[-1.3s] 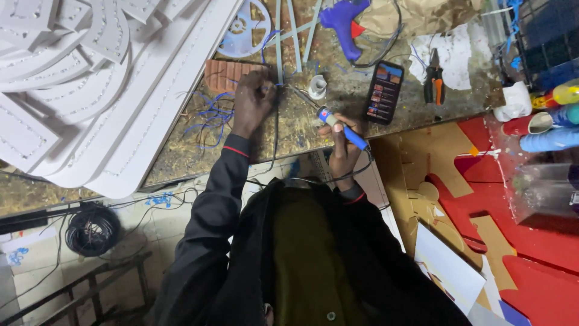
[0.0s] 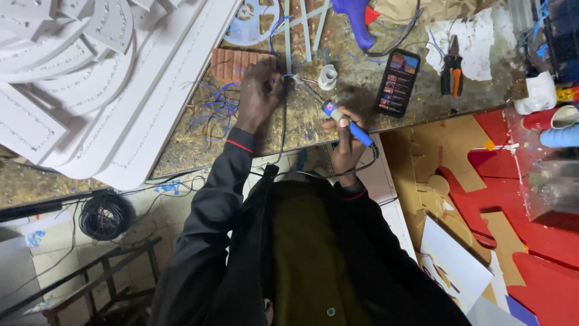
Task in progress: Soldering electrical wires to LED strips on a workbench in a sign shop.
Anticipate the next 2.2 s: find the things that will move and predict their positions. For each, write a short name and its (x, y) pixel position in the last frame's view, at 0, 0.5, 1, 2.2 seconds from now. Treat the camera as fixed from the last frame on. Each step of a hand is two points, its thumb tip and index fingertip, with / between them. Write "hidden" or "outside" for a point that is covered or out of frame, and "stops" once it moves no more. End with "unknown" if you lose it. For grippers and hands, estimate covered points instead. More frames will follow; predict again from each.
short blue wire piece: (288, 76) (290, 76) (288, 79) (260, 84)
left hand: (279, 80)/(278, 77) (283, 80)/(277, 86) (281, 80)/(276, 88) (256, 88)/(259, 85)
right hand: (344, 121)/(340, 111) (345, 120)/(341, 110) (343, 120)/(340, 110) (350, 111)/(345, 101)

